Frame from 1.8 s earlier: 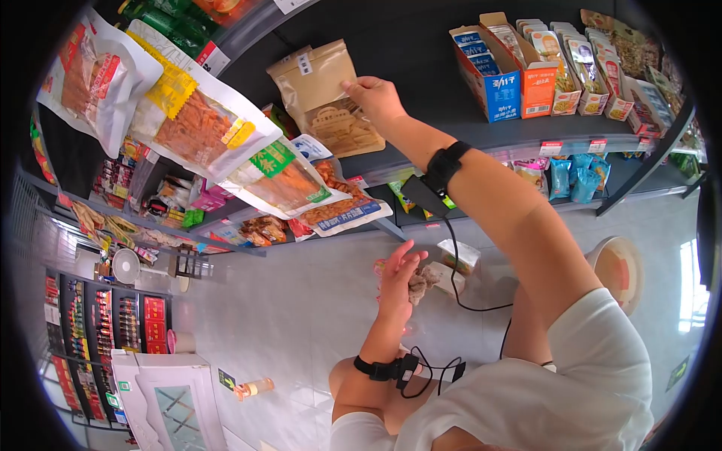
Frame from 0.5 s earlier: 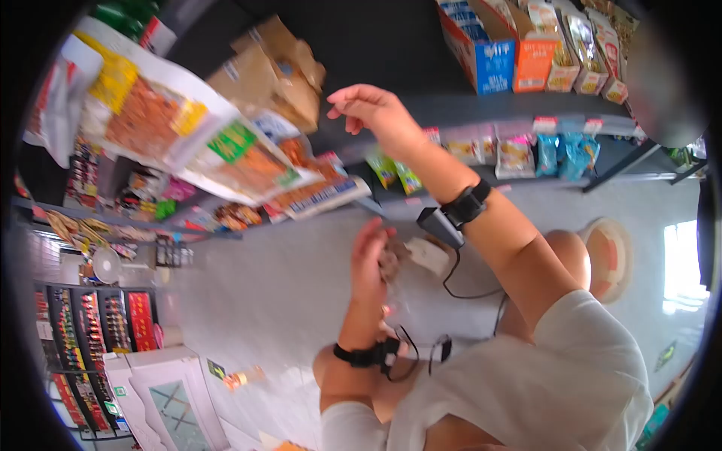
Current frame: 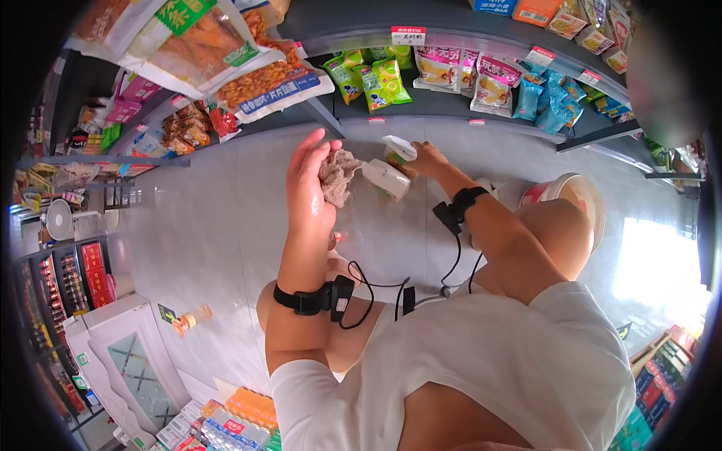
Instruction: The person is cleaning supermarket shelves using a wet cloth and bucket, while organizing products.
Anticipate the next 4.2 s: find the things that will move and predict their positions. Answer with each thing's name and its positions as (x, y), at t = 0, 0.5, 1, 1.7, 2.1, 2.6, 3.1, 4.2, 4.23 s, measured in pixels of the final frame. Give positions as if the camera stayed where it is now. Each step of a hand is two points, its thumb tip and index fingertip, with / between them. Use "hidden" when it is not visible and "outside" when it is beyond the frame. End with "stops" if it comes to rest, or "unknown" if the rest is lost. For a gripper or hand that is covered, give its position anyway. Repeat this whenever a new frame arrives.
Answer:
white snack pouch with green label: (400, 156) (413, 148) (437, 123) (413, 117) (372, 117) (404, 115) (391, 115) outside outside
gray-brown cleaning cloth: (338, 176) (345, 188) (388, 223) (392, 238) (391, 231) (395, 237) (396, 232) (373, 179) (372, 178)
left hand: (323, 146)/(321, 132) (336, 157)/(336, 143) (392, 185)/(407, 181) (370, 194)/(382, 164) (357, 186)/(368, 155) (359, 189)/(387, 171) (360, 185)/(375, 159) (349, 131)/(332, 107) (346, 131)/(331, 107)
right hand: (407, 162)/(412, 148) (422, 135)/(427, 132) (503, 89)/(472, 85) (535, 100)/(458, 57) (420, 212)/(433, 107) (438, 196)/(436, 134) (433, 190)/(427, 125) outside outside

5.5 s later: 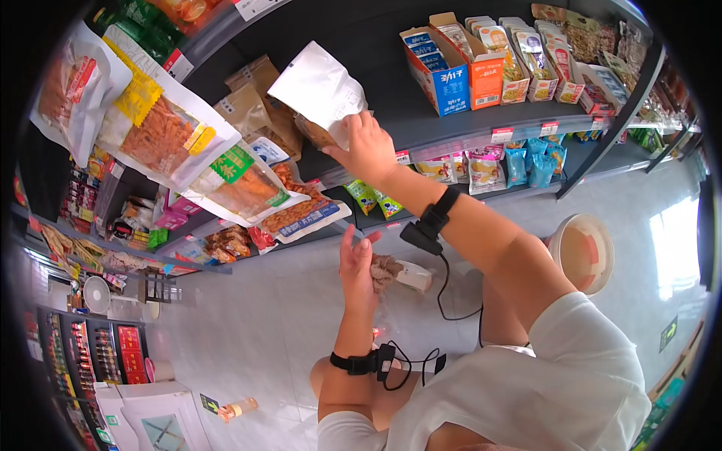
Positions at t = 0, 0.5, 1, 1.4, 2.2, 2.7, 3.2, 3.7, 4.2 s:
white snack pouch with green label: (322, 99) (332, 101) (319, 86) (313, 79) stops
white snack pouch with green label: (413, 276) (413, 276) (413, 276) (413, 276) (413, 276) (404, 287) (383, 258) (373, 256) (351, 250)
gray-brown cleaning cloth: (384, 272) (381, 271) (377, 262) (374, 251) (360, 280) (360, 296) (357, 293) (377, 315) (378, 314)
left hand: (365, 241)/(354, 227) (360, 241)/(352, 227) (355, 233)/(350, 220) (353, 222)/(348, 210) (335, 253)/(330, 241) (339, 271)/(328, 255) (336, 269)/(337, 260) (335, 280)/(379, 281) (329, 278)/(370, 263)
right hand: (333, 148)/(347, 124) (368, 103)/(378, 81) (342, 103)/(352, 80) (337, 94)/(346, 75) (401, 274)/(404, 255) (408, 276)/(413, 271) (413, 238)/(411, 224) (387, 236)/(376, 219) (394, 294)/(392, 215)

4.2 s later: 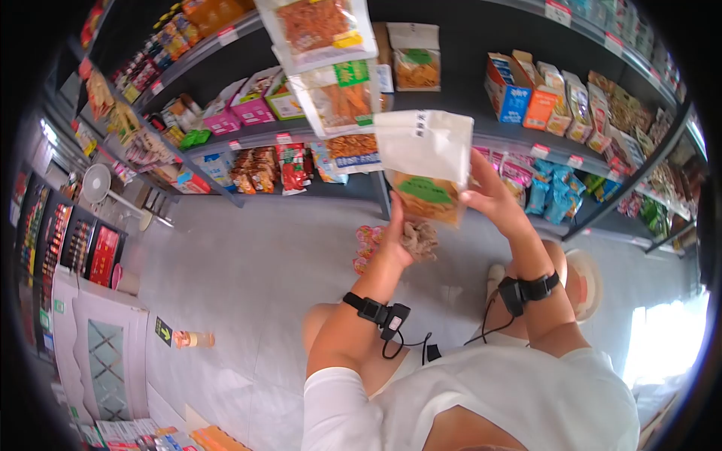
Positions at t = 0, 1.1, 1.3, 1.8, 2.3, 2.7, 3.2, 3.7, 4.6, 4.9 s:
white snack pouch with green label: (425, 167) (455, 159) (463, 160) (475, 166) (502, 177) (498, 164) (482, 152) (462, 67) (411, 66) (414, 65)
gray-brown cleaning cloth: (419, 239) (429, 244) (428, 243) (434, 238) (447, 240) (447, 237) (443, 228) (430, 222) (419, 221) (425, 220)
left hand: (393, 189)/(426, 194) (409, 199)/(428, 216) (419, 199)/(428, 209) (437, 191)/(432, 193) (458, 195)/(451, 190) (460, 195)/(454, 191) (448, 182)/(442, 173) (422, 179)/(419, 175) (403, 182)/(405, 178) (412, 182)/(410, 181)
right hand: (463, 194)/(467, 149) (468, 185)/(464, 173) (480, 184)/(476, 174) (497, 199)/(505, 169) (518, 216)/(531, 180) (511, 206)/(515, 190) (497, 181)/(497, 166) (471, 89)/(480, 76) (423, 81)/(435, 67) (422, 81)/(439, 63)

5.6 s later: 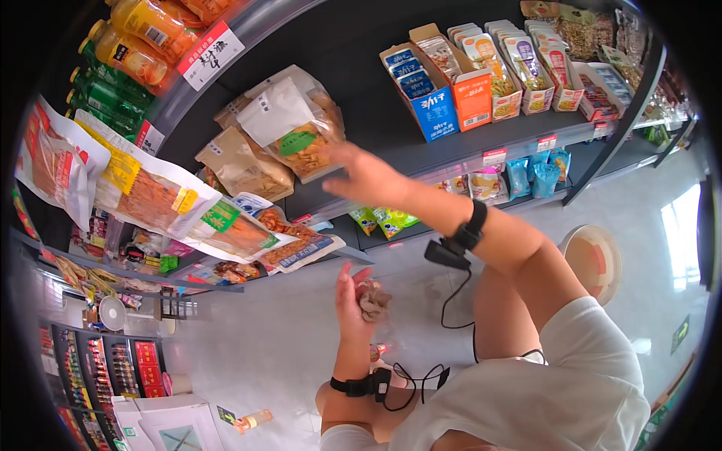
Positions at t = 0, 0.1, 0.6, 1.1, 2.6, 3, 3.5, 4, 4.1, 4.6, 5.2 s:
white snack pouch with green label: (296, 77) (296, 77) (296, 77) (296, 77) (296, 77) (292, 67) (332, 81) (304, 63) stops
gray-brown cleaning cloth: (373, 301) (369, 301) (366, 291) (373, 295) (358, 313) (350, 296) (358, 282) (367, 279) (367, 279) (366, 277) (360, 277)
left hand: (343, 277)/(349, 264) (339, 276)/(346, 263) (333, 280)/(349, 265) (345, 289)/(368, 272) (339, 302)/(343, 291) (334, 286)/(335, 274) (341, 271)/(342, 261) (350, 267)/(350, 258) (350, 267)/(350, 257) (350, 267)/(350, 257) (343, 267)/(344, 258)
right hand: (328, 192)/(322, 156) (337, 242)/(323, 215) (369, 315)/(356, 296) (376, 309)/(362, 271) (306, 71)/(305, 70) (302, 79)/(309, 66) (320, 63)/(326, 52) (309, 127)/(321, 117) (315, 123)/(327, 113) (265, 161)/(256, 144) (263, 135)/(263, 121)

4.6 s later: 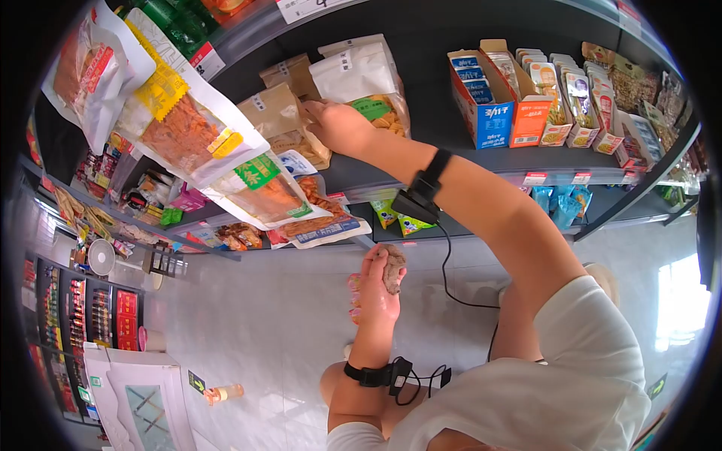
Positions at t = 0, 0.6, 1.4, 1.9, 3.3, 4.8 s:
brown kraft snack pouch: (287, 126) (298, 122) (313, 138) (311, 127) stops
brown kraft snack pouch: (291, 77) (291, 77) (291, 77) (315, 61) (297, 68) (297, 68)
gray-brown cleaning cloth: (394, 268) (389, 266) (375, 265) (360, 265) (347, 291) (379, 316)
left hand: (381, 254)/(380, 245) (375, 253)/(375, 244) (361, 254)/(362, 246) (345, 254)/(348, 246) (326, 273)/(340, 261) (362, 302)/(364, 283)
right hand: (315, 127)/(309, 107) (315, 101)/(317, 87) (293, 118)/(264, 91) (299, 62)/(304, 53) (346, 271)/(336, 251) (379, 334)/(374, 314)

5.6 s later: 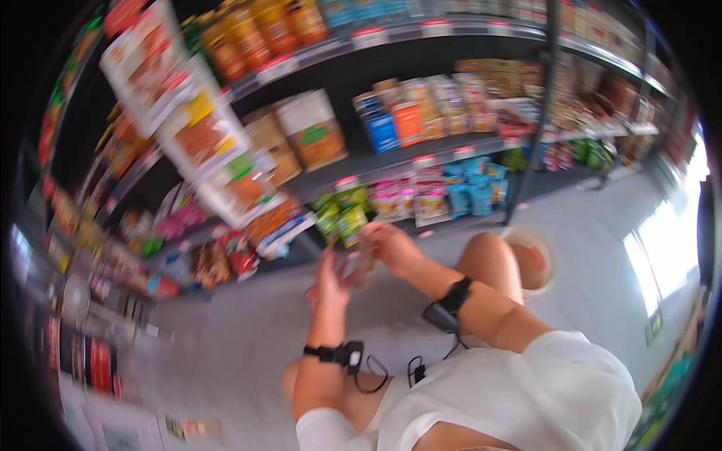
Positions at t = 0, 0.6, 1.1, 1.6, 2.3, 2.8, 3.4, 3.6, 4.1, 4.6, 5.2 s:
gray-brown cleaning cloth: (361, 259) (325, 280) (344, 265) (373, 264) (400, 270) (447, 261) (485, 260) (527, 242) (526, 222) (510, 238) (495, 234)
left hand: (332, 249)/(337, 244) (309, 270)/(320, 264) (330, 268)/(343, 275) (351, 276)/(356, 274) (375, 262)/(372, 258) (427, 246)/(426, 240) (476, 242)/(479, 236) (516, 229)/(513, 219) (509, 200)/(499, 186) (358, 142)/(348, 130) (347, 152)/(331, 143)
right hand: (372, 236)/(367, 232) (335, 291)/(328, 277) (350, 266)/(343, 270) (374, 267)/(368, 269) (403, 262)/(399, 252) (450, 260)/(449, 245) (491, 259)/(488, 245) (538, 247)/(535, 235) (535, 231)/(533, 220) (513, 231)/(510, 223) (499, 228)/(495, 221)

